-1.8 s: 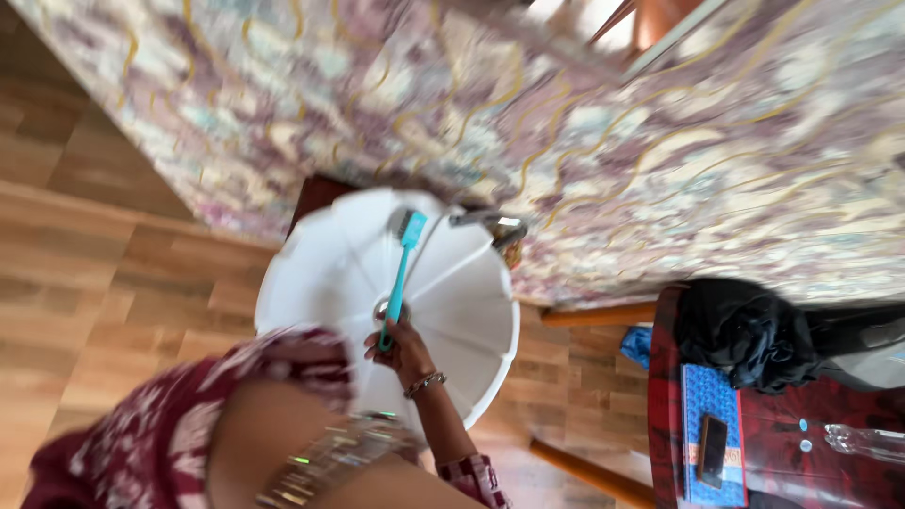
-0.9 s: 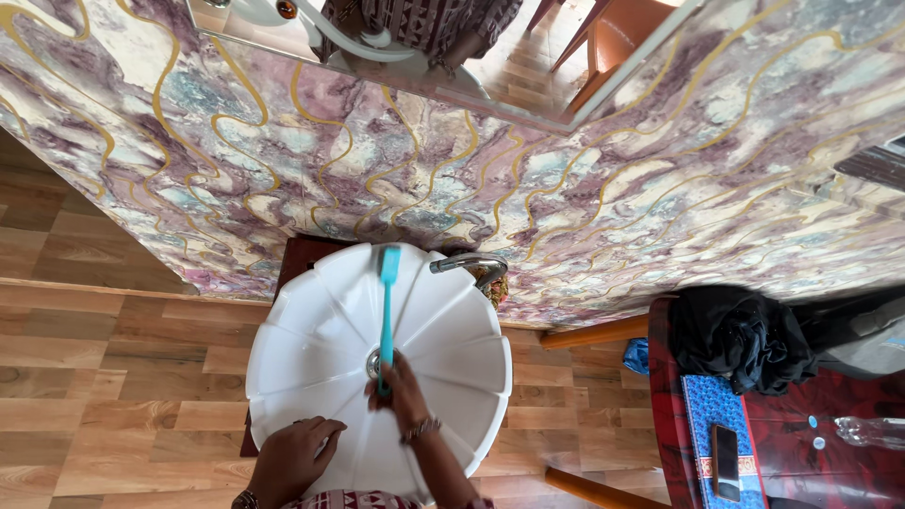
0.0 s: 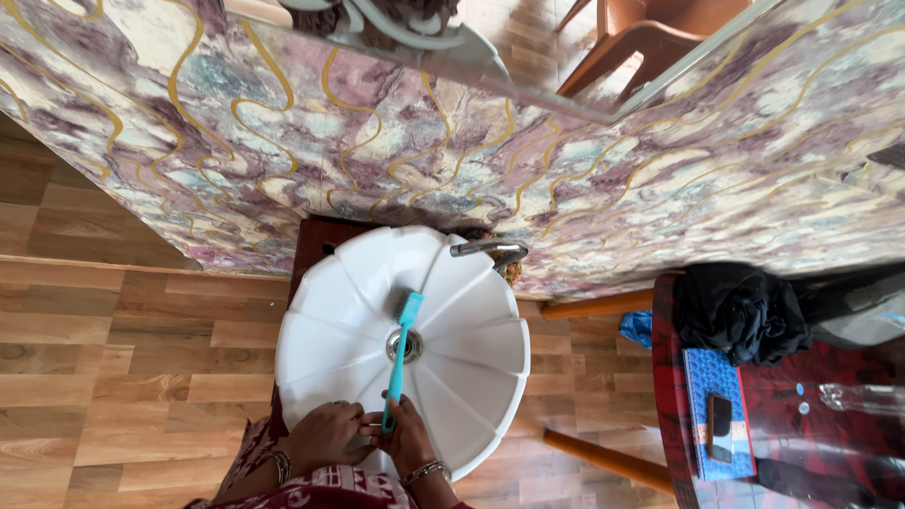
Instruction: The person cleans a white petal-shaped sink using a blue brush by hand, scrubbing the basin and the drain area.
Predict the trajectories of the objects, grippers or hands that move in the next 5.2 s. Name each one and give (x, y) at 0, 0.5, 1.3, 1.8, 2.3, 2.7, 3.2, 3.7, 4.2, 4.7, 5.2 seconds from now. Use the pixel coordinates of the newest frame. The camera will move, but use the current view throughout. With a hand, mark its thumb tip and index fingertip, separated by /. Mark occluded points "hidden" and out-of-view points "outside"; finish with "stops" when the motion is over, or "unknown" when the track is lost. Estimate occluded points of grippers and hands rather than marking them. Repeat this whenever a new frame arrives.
turquoise long-handled scrub brush: (400, 361) (400, 324) (404, 356) (424, 323) (445, 307) (399, 335) (408, 351) (437, 321) (458, 298) (440, 315) (413, 338)
left hand: (369, 444)/(355, 429) (368, 427)/(361, 422) (365, 420)/(362, 415) (366, 420)/(362, 417) stops
right hand: (396, 392)/(386, 387) (395, 361)/(386, 354) (405, 391)/(394, 384) (416, 364)/(408, 354) (431, 348)/(424, 338) (396, 375)/(390, 368) (397, 379)/(390, 370) (414, 351)/(408, 343) (434, 328)/(427, 321) (414, 345)/(408, 340) (384, 357)/(378, 351)

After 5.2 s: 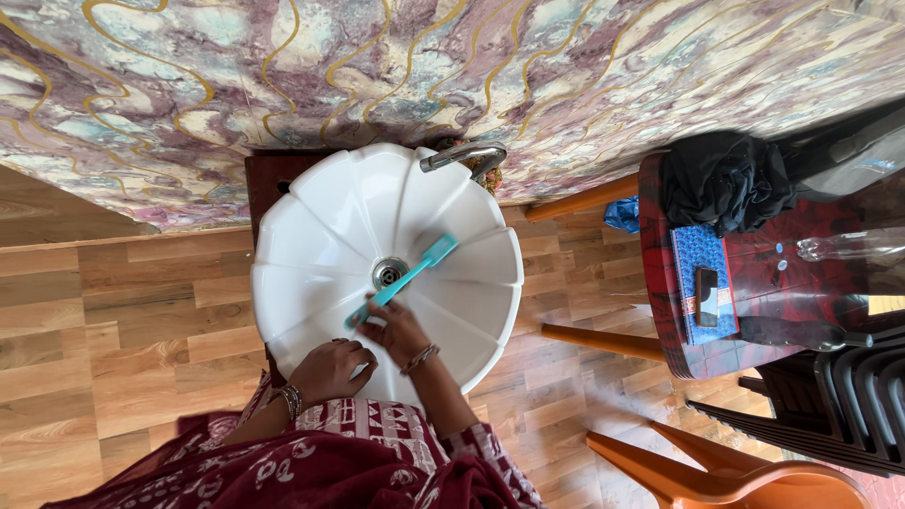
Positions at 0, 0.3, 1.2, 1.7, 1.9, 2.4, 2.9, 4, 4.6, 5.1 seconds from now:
turquoise long-handled scrub brush: (403, 280) (431, 260) (396, 290) (422, 293) (401, 288) (399, 289) (510, 312) (453, 303) (421, 312) (415, 329)
left hand: (370, 368)/(366, 364) (371, 367)/(365, 365) (368, 367)/(363, 363) (368, 367)/(361, 366) (367, 368)/(361, 365) (369, 365)/(362, 363) (365, 362)/(358, 363) (352, 354)/(345, 355) (313, 326)/(311, 311) (276, 326)/(254, 299)
right hand: (374, 303)/(368, 297) (396, 278)/(391, 269) (364, 299)/(362, 292) (383, 295)/(383, 290) (370, 298)/(367, 292) (393, 317)/(387, 304) (542, 331)/(541, 320) (494, 313)/(493, 306) (459, 330)/(458, 316) (455, 345)/(449, 330)

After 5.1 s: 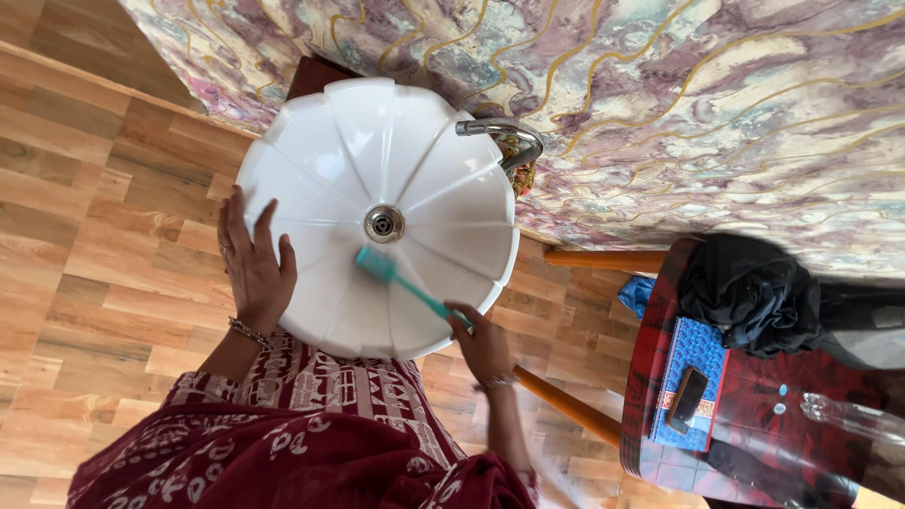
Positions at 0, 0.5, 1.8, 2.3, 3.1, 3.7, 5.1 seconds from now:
turquoise long-handled scrub brush: (416, 291) (375, 298) (410, 263) (384, 271) (376, 258) (368, 272) (345, 221)
left hand: (283, 238)/(272, 201) (257, 221)/(220, 181) (255, 221)/(234, 204) (245, 223)/(232, 205) (245, 222)/(228, 201) (270, 171)/(265, 156) (293, 171)/(298, 141)
right hand: (450, 319)/(449, 304) (407, 327)/(413, 310) (432, 293)/(439, 274) (410, 303)/(415, 284) (392, 299)/(402, 278) (376, 315)/(389, 295) (348, 276)/(364, 259)

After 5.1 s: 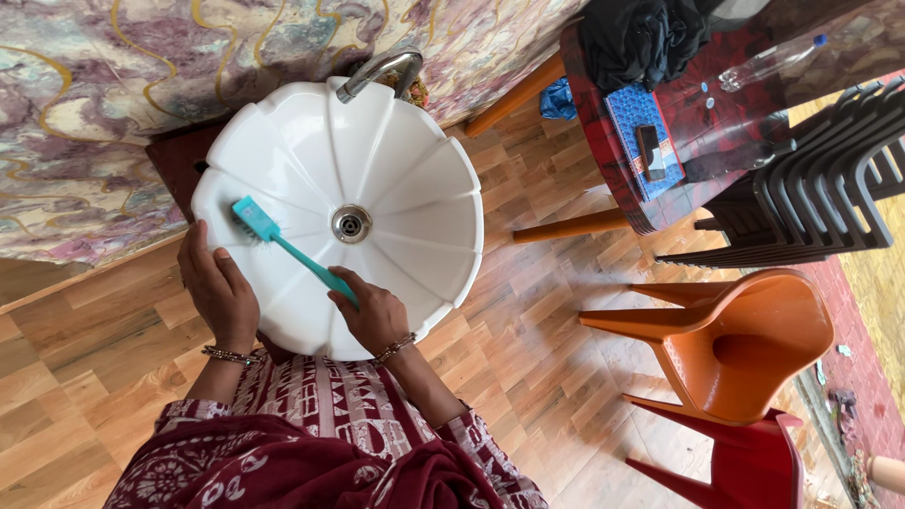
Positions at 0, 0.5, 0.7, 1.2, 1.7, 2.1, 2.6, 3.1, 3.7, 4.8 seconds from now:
turquoise long-handled scrub brush: (297, 254) (315, 258) (299, 250) (310, 239) (353, 243) (282, 198) (320, 228) (342, 246) (317, 229) (334, 186)
left hand: (219, 249)/(200, 221) (217, 251)/(197, 225) (219, 250)/(183, 222) (219, 253)/(186, 228) (195, 241)/(164, 221) (195, 233)/(166, 214) (203, 234)/(175, 214) (213, 240)/(185, 221) (219, 244)/(186, 228) (220, 247)/(192, 230)
right hand: (336, 297)/(338, 273) (351, 293)/(353, 272) (331, 292)/(332, 267) (349, 277)/(345, 254) (385, 271)/(379, 247) (335, 239)/(323, 211) (360, 261)/(352, 235) (368, 277)/(363, 252) (344, 270)/(341, 243) (353, 228)/(354, 201)

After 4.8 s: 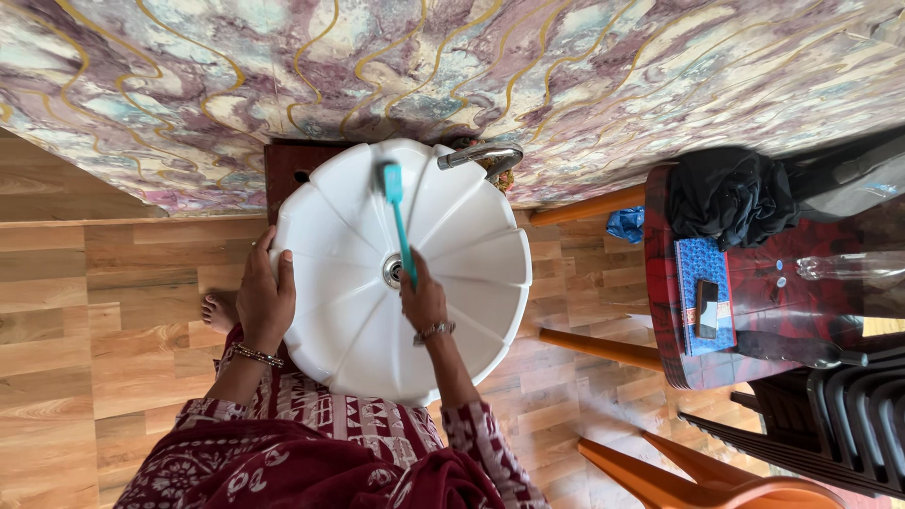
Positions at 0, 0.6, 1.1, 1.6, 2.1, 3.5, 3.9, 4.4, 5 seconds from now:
turquoise long-handled scrub brush: (402, 229) (402, 268) (397, 283) (431, 234) (439, 249) (428, 270) (447, 260) (441, 243) (444, 247)
right hand: (402, 272)/(413, 248) (392, 297)/(397, 286) (388, 309)/(388, 300) (412, 262)/(411, 257) (420, 270)/(412, 270) (418, 293)/(405, 292) (434, 286)/(422, 285) (431, 273)/(419, 273) (430, 277)/(419, 275)

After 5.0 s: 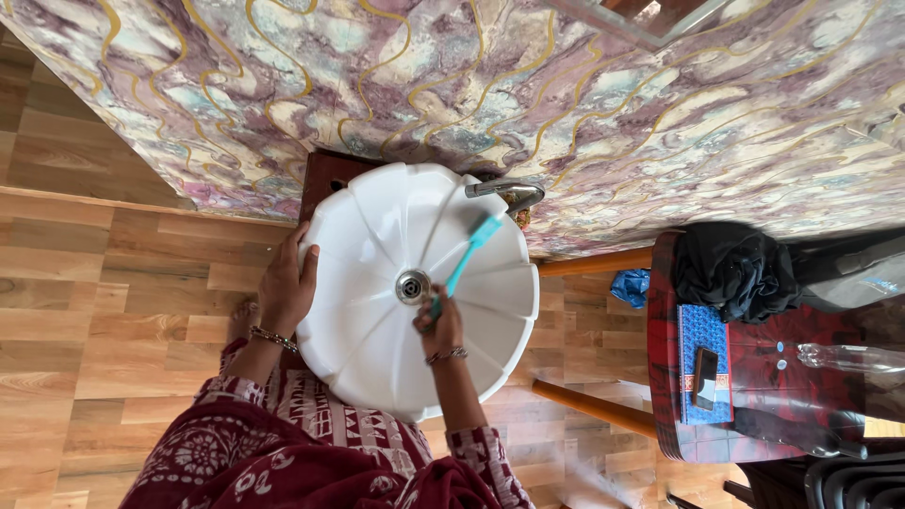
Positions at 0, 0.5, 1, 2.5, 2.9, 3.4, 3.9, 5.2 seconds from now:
turquoise long-handled scrub brush: (460, 266) (409, 293) (455, 280) (488, 282) (431, 287) (430, 291) (463, 313) (418, 264)
left hand: (316, 248)/(304, 224) (310, 249)/(296, 224) (340, 248)/(319, 196) (368, 243)/(375, 242) (369, 239)/(377, 237) (374, 238)/(381, 236) (382, 268)/(387, 263) (399, 270)/(422, 261)
right hand: (443, 292)/(433, 290) (398, 312)/(389, 312) (434, 299)/(424, 294) (460, 285)/(451, 278) (409, 292)/(401, 284) (414, 293)/(406, 285) (434, 314)/(426, 304) (391, 334)/(388, 351)

